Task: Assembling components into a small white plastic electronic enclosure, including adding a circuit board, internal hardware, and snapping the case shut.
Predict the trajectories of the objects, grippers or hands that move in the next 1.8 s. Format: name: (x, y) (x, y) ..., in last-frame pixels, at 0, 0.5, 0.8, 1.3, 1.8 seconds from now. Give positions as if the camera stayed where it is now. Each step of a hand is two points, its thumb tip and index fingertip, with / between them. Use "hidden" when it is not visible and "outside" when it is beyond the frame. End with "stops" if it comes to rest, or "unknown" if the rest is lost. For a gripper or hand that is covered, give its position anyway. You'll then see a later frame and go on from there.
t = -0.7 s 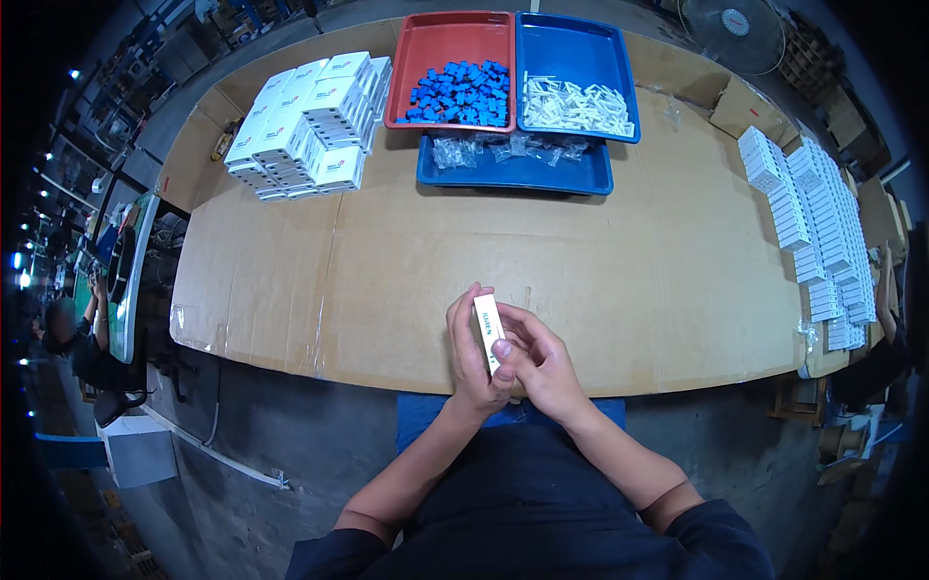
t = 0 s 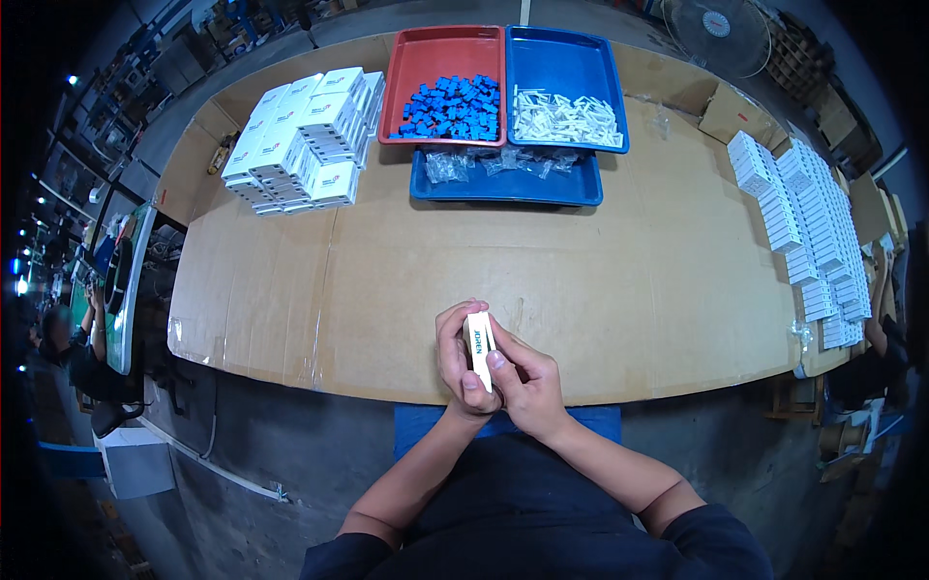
small white printed box: (480, 349) (479, 353) (479, 355) (492, 332) (516, 360)
left hand: (470, 377)/(470, 304) (465, 378)/(469, 310) (460, 379)/(471, 312) (495, 380)/(463, 287) (478, 321)/(526, 316)
right hand: (486, 358)/(488, 316) (488, 360)/(484, 321) (488, 361)/(485, 324) (517, 338)/(503, 312) (509, 396)/(503, 324)

